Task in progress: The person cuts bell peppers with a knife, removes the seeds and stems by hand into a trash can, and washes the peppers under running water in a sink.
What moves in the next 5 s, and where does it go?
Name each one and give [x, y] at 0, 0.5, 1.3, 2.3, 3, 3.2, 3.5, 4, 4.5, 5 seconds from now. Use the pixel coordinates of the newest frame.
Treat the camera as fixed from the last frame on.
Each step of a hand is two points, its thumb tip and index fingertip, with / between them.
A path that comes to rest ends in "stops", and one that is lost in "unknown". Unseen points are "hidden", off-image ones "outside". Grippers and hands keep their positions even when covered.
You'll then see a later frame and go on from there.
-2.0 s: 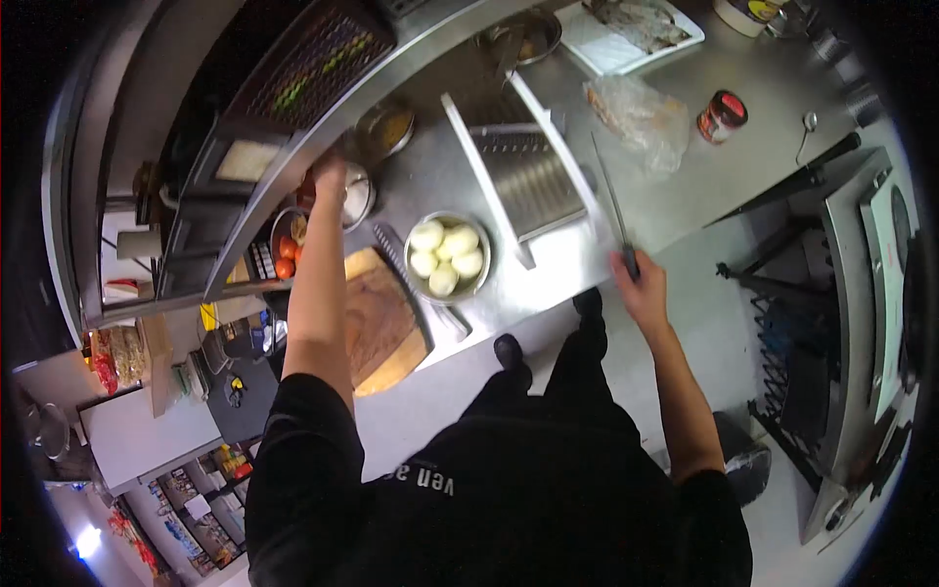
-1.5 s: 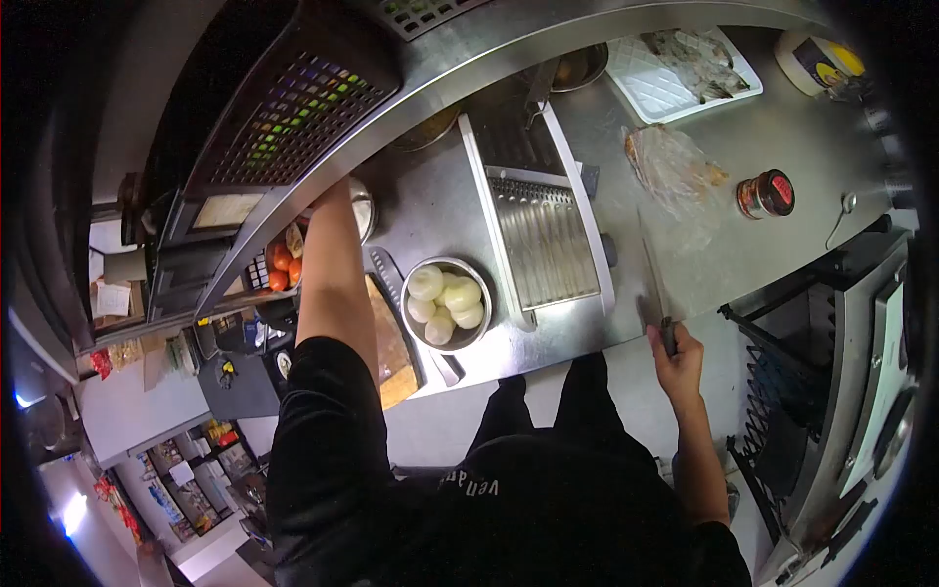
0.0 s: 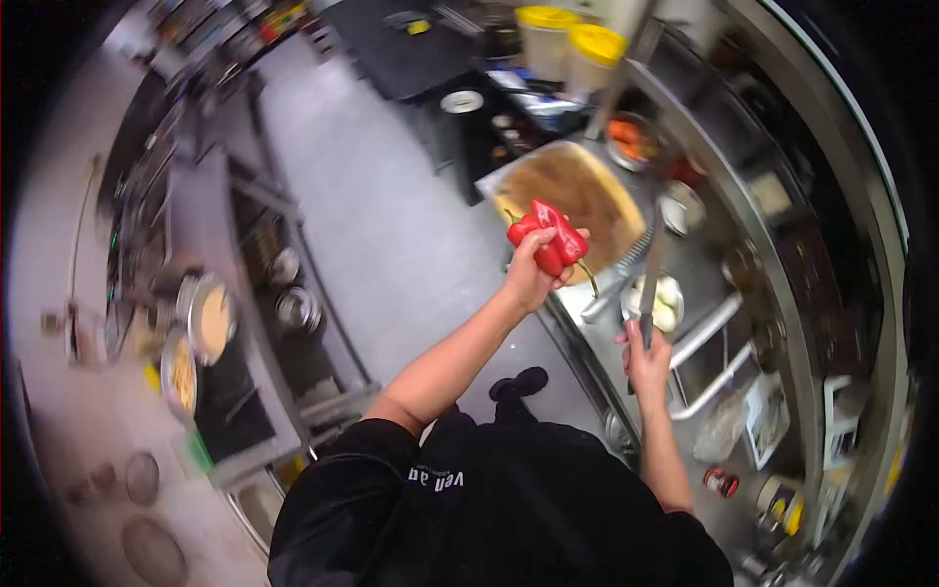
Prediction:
large knife with gray handle: [650, 286] [258, 326] [223, 312] [239, 367] [257, 540] [264, 551] [267, 562] [264, 567] [259, 555] [263, 549]
long red bell pepper: [562, 232] [239, 377] [227, 373] [248, 395] [252, 565] [259, 576] [260, 585] outside [261, 580] [262, 574]
small red bell pepper: [534, 242] [242, 384] [241, 435] [273, 476] [292, 568] [292, 571] [291, 574] [290, 579] [279, 580] [274, 573]
left hand: [550, 230]/[569, 223] [246, 381]/[252, 361] [216, 430]/[220, 413] [256, 473]/[260, 474] [275, 571]/[278, 579] [279, 572]/[273, 579] [273, 579]/[271, 579] [282, 582]/[280, 579] [276, 576]/[272, 575] [268, 574]/[270, 575]
right hand: [632, 324]/[624, 339] [268, 376]/[278, 361] [243, 359]/[250, 338] [254, 382]/[266, 381] [262, 554]/[263, 548] [269, 564]/[270, 559] [273, 574]/[274, 569] [273, 579]/[275, 575] [270, 568]/[269, 562] [273, 564]/[273, 559]

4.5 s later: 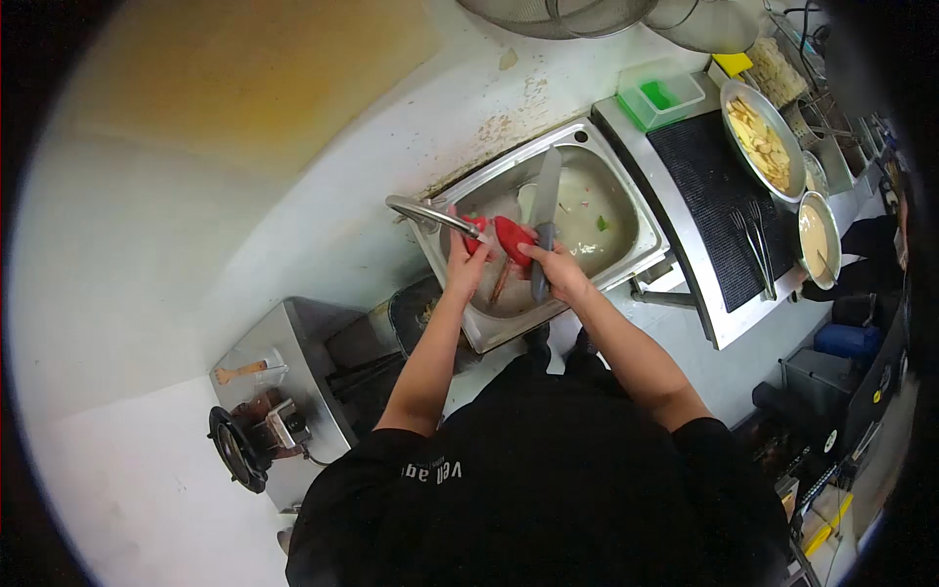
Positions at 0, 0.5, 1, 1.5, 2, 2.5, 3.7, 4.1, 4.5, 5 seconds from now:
large knife with gray handle: [544, 220] [545, 220] [606, 237] [616, 224] [667, 239] [605, 266] [427, 351] [439, 324] [426, 267] [351, 373]
long red bell pepper: [514, 239] [513, 232] [569, 240] [592, 253] [597, 274] [564, 265] [410, 326] [416, 331] [390, 367] [350, 363]
small red bell pepper: [474, 238] [457, 204] [445, 204] [494, 244] [575, 316] [550, 313] [424, 368] [429, 373] [411, 403] [374, 399]
left hand: [486, 236]/[476, 219] [448, 187]/[454, 196] [425, 176]/[430, 179] [584, 272]/[610, 244] [594, 274]/[573, 246] [536, 268]/[543, 257] [390, 331]/[404, 311] [399, 337]/[395, 323] [379, 373]/[366, 353] [329, 373]/[340, 354]
right hand: [522, 243]/[521, 229] [517, 236]/[518, 229] [577, 243]/[574, 236] [598, 235]/[589, 237] [658, 271]/[649, 250] [625, 312]/[610, 298] [461, 375]/[458, 384] [438, 374]/[452, 328] [436, 311]/[443, 283] [386, 397]/[395, 396]

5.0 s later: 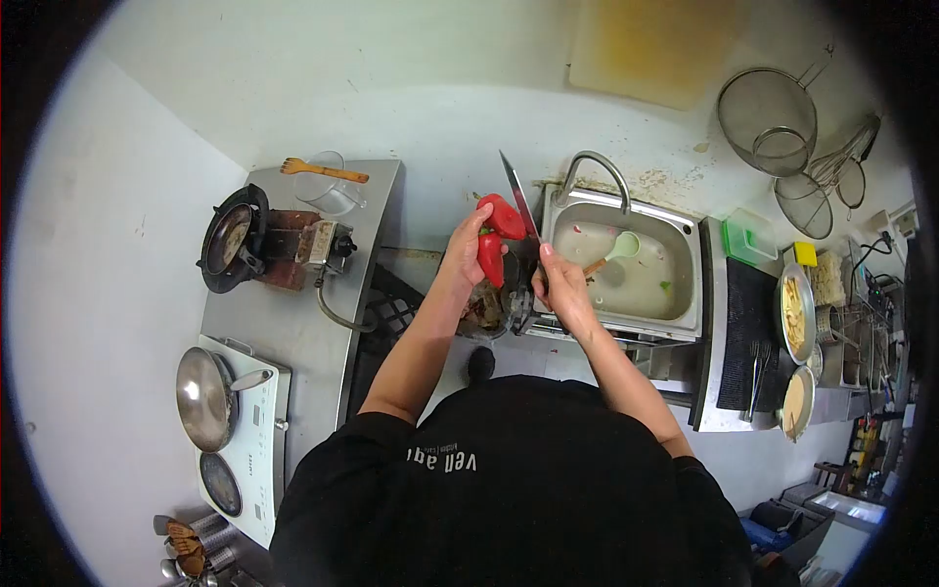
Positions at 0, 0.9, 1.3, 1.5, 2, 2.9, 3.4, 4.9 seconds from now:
large knife with gray handle: [524, 213] [535, 226] [533, 232] [531, 227] [527, 233] [518, 232] [509, 217] [489, 223]
small red bell pepper: [490, 258] [493, 252] [490, 253] [492, 256] [485, 251] [486, 270] [480, 267] [464, 283]
left hand: [486, 206]/[494, 206] [498, 199]/[497, 202] [496, 199]/[494, 200] [500, 205]/[495, 203] [489, 199]/[483, 195] [492, 213]/[492, 220] [485, 213]/[485, 220] [512, 249]/[502, 222]
right hand: [546, 246]/[526, 262] [554, 266]/[540, 267] [552, 269]/[539, 291] [550, 265]/[534, 285] [545, 275]/[532, 288] [531, 271]/[525, 256] [524, 260]/[517, 250] [522, 260]/[529, 225]

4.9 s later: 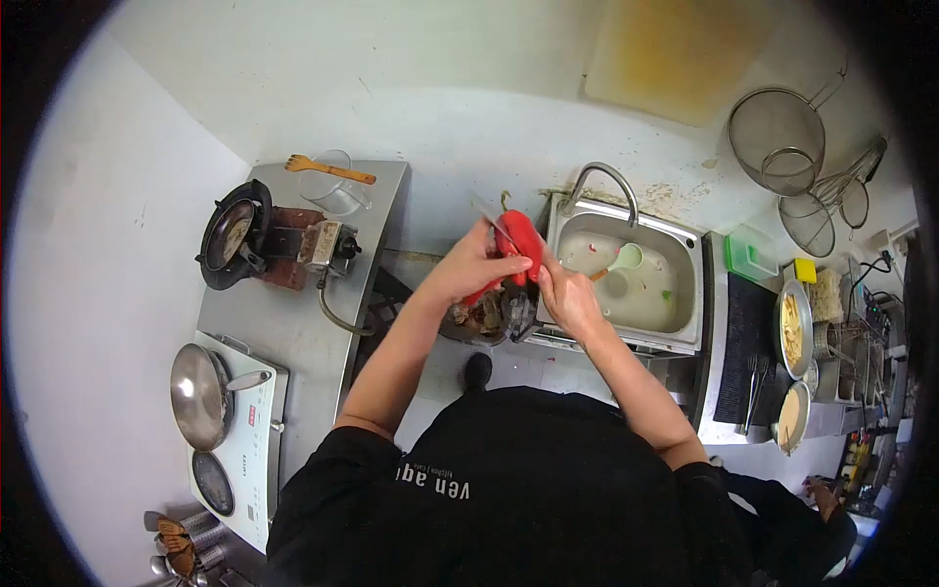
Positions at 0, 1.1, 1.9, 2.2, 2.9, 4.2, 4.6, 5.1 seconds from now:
large knife with gray handle: [502, 232] [500, 239] [549, 202] [560, 192] [588, 220] [745, 362] [742, 375] [742, 375]
long red bell pepper: [521, 242] [491, 231] [515, 261] [508, 291] [508, 307] [633, 346] [608, 331] [495, 298]
small red bell pepper: [475, 292] [461, 281] [464, 304] hidden hidden [605, 358] [575, 343] [459, 321]
red bell pepper half: hidden hidden hidden [535, 236] [553, 252] [733, 379] stops
left hand: [525, 261]/[515, 232] [487, 238]/[497, 237] [506, 277]/[511, 264] [512, 284]/[518, 263] [512, 298]/[520, 289] [634, 336]/[634, 328] [619, 317]/[615, 318] [496, 293]/[507, 288]
right hand: [533, 271]/[542, 236] [525, 268]/[529, 254] [535, 233]/[538, 234] [543, 219]/[545, 231] [568, 236]/[568, 251] [742, 379]/[747, 380] [637, 338]/[645, 311] [505, 281]/[502, 272]

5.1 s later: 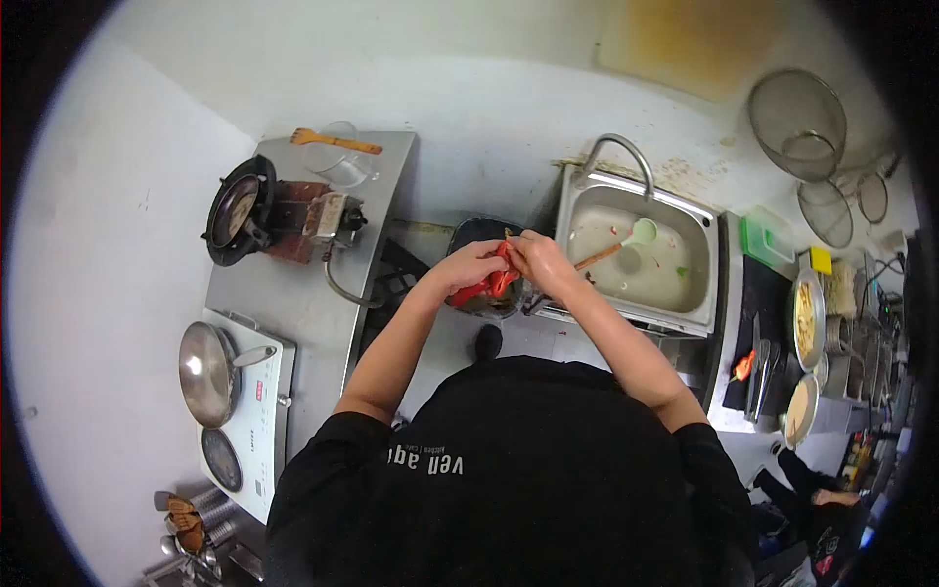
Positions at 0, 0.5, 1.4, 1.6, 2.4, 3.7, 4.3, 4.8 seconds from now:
long red bell pepper: [503, 270] [457, 251] [467, 250] [471, 252] [486, 241] [476, 222] [476, 206] [509, 219]
small red bell pepper: [467, 293] hidden hidden hidden [456, 273] [429, 255] [442, 245] [512, 256]
left hand: [505, 265]/[516, 260] [447, 248]/[460, 233] [463, 239]/[461, 241] [467, 239]/[463, 240] [490, 242]/[480, 260] [465, 229]/[470, 235] [464, 203]/[474, 215] [501, 224]/[504, 214]
right hand: [514, 253]/[511, 243] [479, 236]/[478, 232] [480, 241]/[481, 239] [487, 241]/[489, 241] [497, 241]/[500, 242] [508, 215]/[514, 219] [470, 214]/[470, 212] [539, 227]/[544, 202]

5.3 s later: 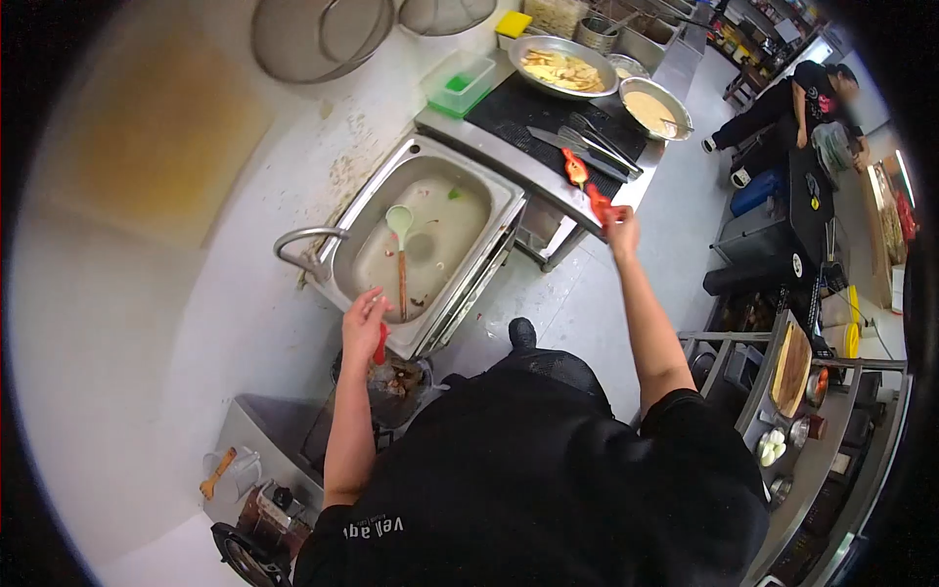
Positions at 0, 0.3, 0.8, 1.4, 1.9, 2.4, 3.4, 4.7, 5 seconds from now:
long red bell pepper: [602, 205] [608, 182] stops
small red bell pepper: [380, 343] [413, 293] [436, 312] [409, 346] [367, 400] [341, 425] hidden hidden hidden
red bell pepper half: [575, 167] [575, 167] [571, 165] [415, 281] [342, 349] [309, 389] [319, 403] [318, 424] [323, 434]
left hand: [386, 299]/[383, 289] [420, 244]/[418, 243] [436, 267]/[432, 266] [393, 286]/[419, 290] [338, 368]/[334, 350] [311, 407]/[302, 394] [322, 419]/[314, 405] [318, 434]/[313, 418] [325, 443]/[317, 420]
right hand: [608, 210]/[613, 211] [616, 180]/[623, 182] [570, 180]/[583, 161] [440, 272]/[412, 262] [342, 341]/[343, 330] [316, 396]/[315, 379] [321, 399]/[323, 391] [320, 420]/[319, 413] [324, 422]/[322, 418]

